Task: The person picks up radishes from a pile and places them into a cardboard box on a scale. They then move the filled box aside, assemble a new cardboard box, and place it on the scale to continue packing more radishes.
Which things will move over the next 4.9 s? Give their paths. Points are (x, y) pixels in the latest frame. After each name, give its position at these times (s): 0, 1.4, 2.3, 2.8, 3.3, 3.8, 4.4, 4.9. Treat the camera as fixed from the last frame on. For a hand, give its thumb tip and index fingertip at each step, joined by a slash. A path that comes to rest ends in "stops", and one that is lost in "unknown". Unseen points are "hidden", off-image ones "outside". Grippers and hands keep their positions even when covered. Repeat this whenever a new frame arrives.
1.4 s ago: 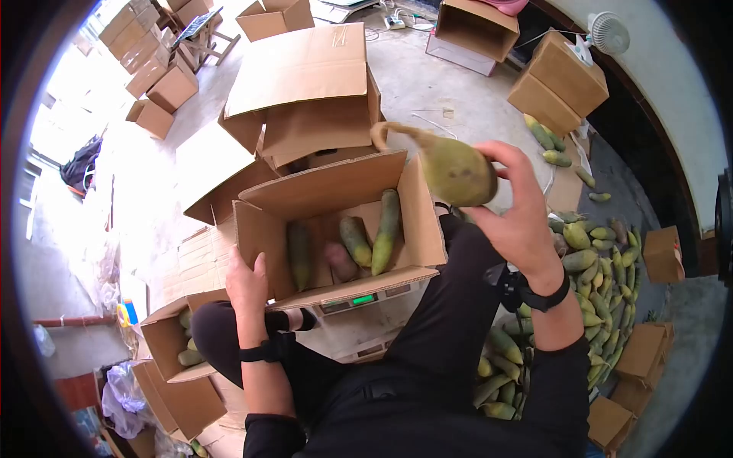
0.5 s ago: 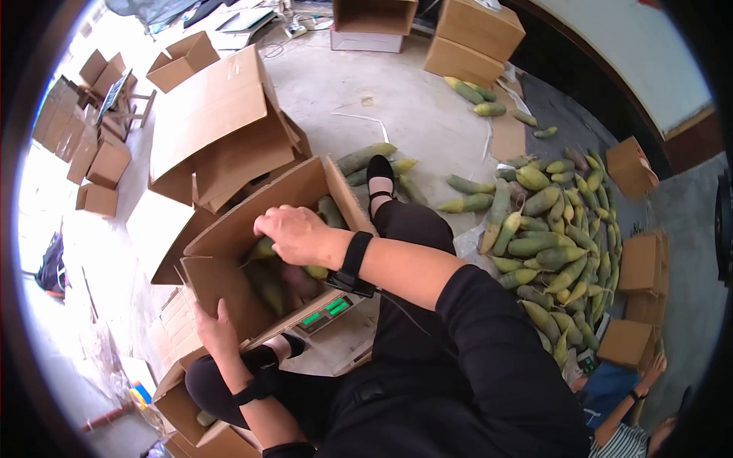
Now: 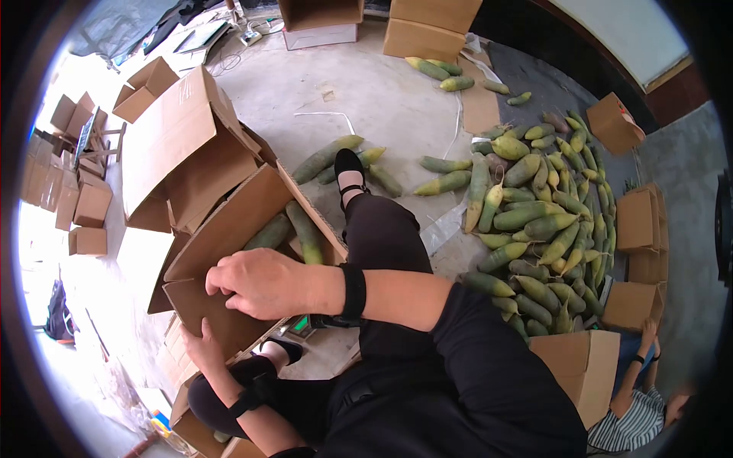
curved green radish: hidden hidden hidden (438, 189) (263, 228) (277, 307) (294, 289) (294, 289)
yellow-green radish with thin root: hidden hidden hidden hidden hidden (475, 240) (475, 240) (490, 237)
right hand: (234, 303)/(222, 291) (440, 185)/(441, 177) (452, 280)/(455, 277) (440, 211)/(441, 192) (297, 253)/(279, 215) (276, 291)/(269, 293) (313, 208)/(305, 195) (439, 215)/(440, 210)

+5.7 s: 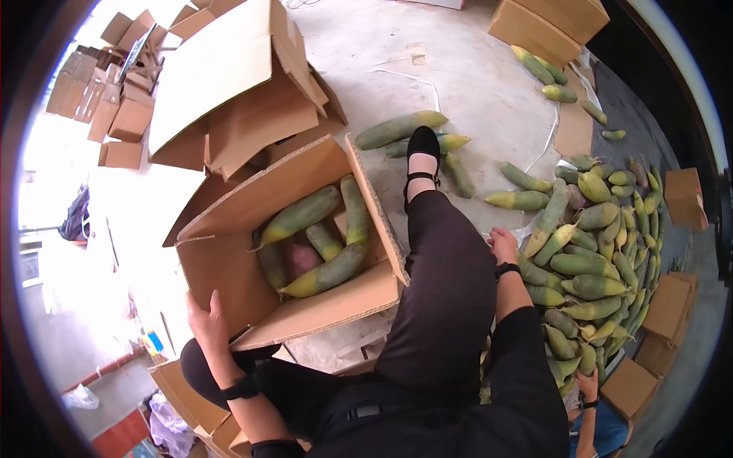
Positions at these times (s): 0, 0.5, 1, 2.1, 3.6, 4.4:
yellow-green radish with thin root: (529, 269) (519, 262) (543, 248) (278, 260) (310, 239) (310, 239)
right hand: (491, 232)/(491, 228) (529, 245)/(536, 237) (606, 249)/(612, 247) (257, 246)/(255, 238) (470, 280)/(469, 276) (460, 268)/(456, 267)

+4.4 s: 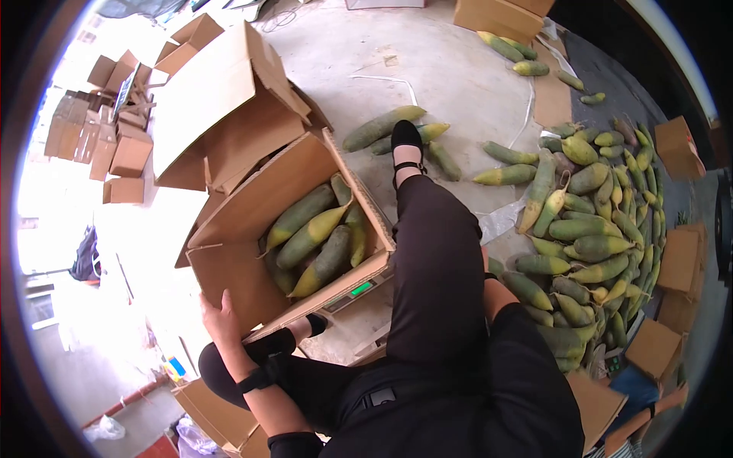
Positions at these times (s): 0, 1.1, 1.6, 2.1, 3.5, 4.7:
short radish with round yellow end: hidden (408, 123) (334, 227) (362, 245) stops
right hand: (459, 249)/(456, 249) (422, 103)/(401, 108) (317, 271)/(313, 257) (459, 243)/(459, 237) (468, 276)/(469, 274) (458, 197)/(482, 134)

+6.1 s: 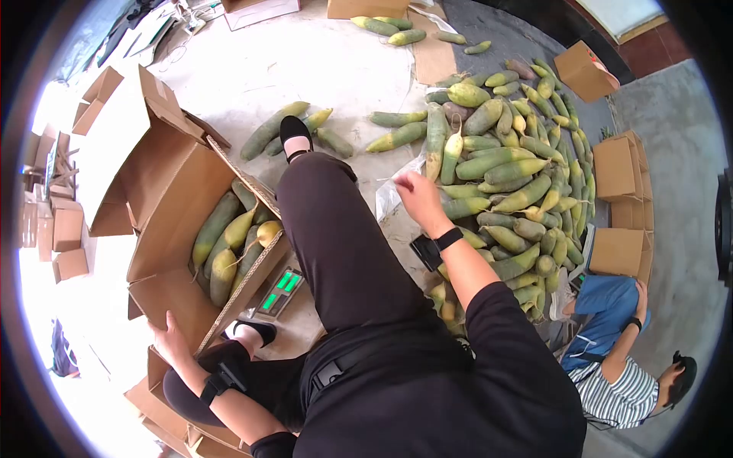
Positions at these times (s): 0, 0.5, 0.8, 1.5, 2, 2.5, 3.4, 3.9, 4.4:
large dark green radish: hidden (469, 274) (468, 273) (455, 256) (372, 128) (204, 227) (213, 234) stops
right hand: (399, 187)/(399, 182) (493, 262)/(493, 254) (495, 266)/(494, 261) (467, 278)/(469, 249) (385, 169)/(383, 130) (180, 280)/(157, 249) (164, 240)/(156, 232) (332, 147)/(326, 142) (414, 236)/(412, 231)

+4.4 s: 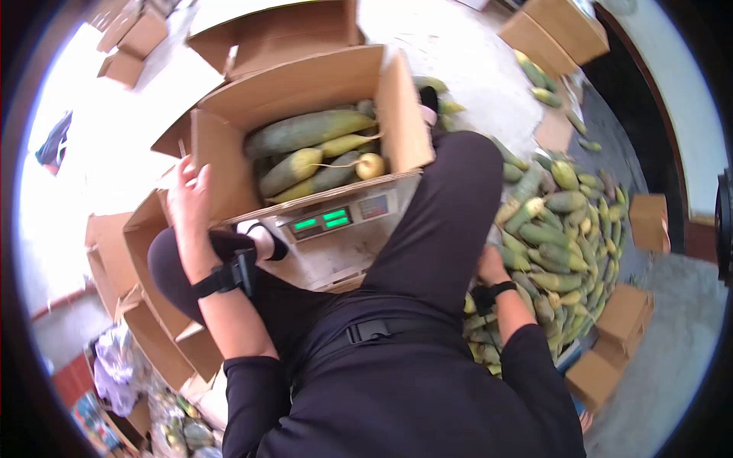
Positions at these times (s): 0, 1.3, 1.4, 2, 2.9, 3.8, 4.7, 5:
thick green radish with yellow end: hidden (483, 271) (484, 271) (479, 277) (520, 114) (292, 191) stops
right hand: (473, 255)/(473, 249) (484, 289)/(500, 271) (485, 289)/(500, 271) (476, 289)/(489, 279) (523, 146)/(537, 108) (354, 113)/(351, 92) unknown

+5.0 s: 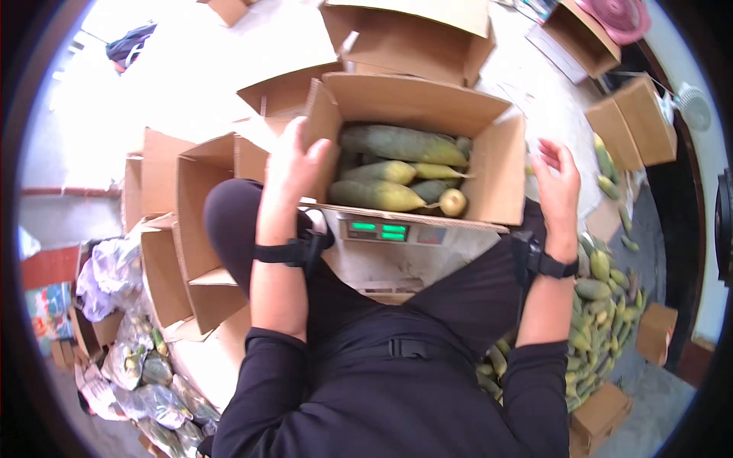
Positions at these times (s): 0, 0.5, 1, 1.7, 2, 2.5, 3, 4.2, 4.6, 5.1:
large empty cardboard box: (204, 206) (204, 206) (204, 206) (204, 206) (202, 214) (208, 267) (214, 272) (63, 171) (164, 23) outside
empty cardboard box: (170, 277) (170, 277) (170, 277) (170, 277) (170, 277) (170, 277) (161, 274) hidden (218, 113) (286, 49)
left hand: (324, 142)/(302, 119) (296, 137)/(270, 112) (188, 252)/(169, 248) (194, 268)/(176, 260) (193, 262)/(180, 257) (200, 313)/(189, 312) (199, 292)/(189, 289) (105, 232)/(111, 213) (159, 80)/(170, 72) (239, 12)/(245, 12)
right hand: (536, 156)/(542, 144) (510, 169)/(520, 138) (505, 171)/(511, 141) (499, 173)/(503, 145) (498, 172)/(503, 145) (496, 171)/(502, 140) (499, 167)/(517, 124) (494, 172)/(512, 124) (492, 169)/(509, 122) (484, 158)/(499, 111)

